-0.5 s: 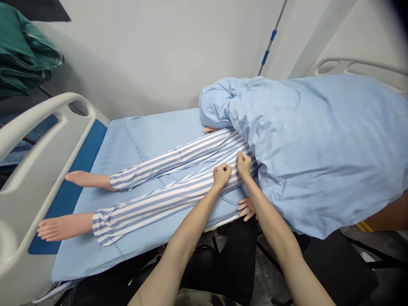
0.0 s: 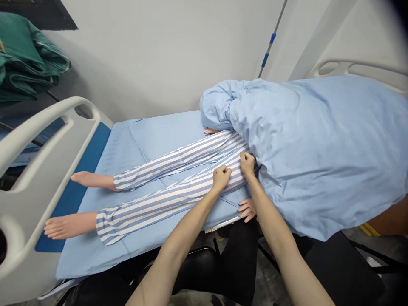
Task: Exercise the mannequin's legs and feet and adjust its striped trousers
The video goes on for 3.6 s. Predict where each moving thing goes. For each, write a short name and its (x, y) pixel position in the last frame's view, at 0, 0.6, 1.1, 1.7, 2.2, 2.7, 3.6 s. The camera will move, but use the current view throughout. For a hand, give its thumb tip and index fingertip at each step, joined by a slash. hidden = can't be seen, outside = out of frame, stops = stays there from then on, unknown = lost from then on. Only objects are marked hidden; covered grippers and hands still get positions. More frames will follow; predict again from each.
left hand: (229, 171)/(226, 176) (139, 220)/(135, 233) (123, 205)/(119, 214) (138, 197)/(134, 207) (168, 192)/(163, 199) (190, 190)/(184, 196) (216, 174)/(213, 180)
right hand: (242, 153)/(244, 161) (212, 170)/(219, 178) (100, 199)/(114, 204) (149, 178)/(159, 185) (177, 172)/(186, 179) (200, 167)/(209, 173) (226, 162)/(231, 167)

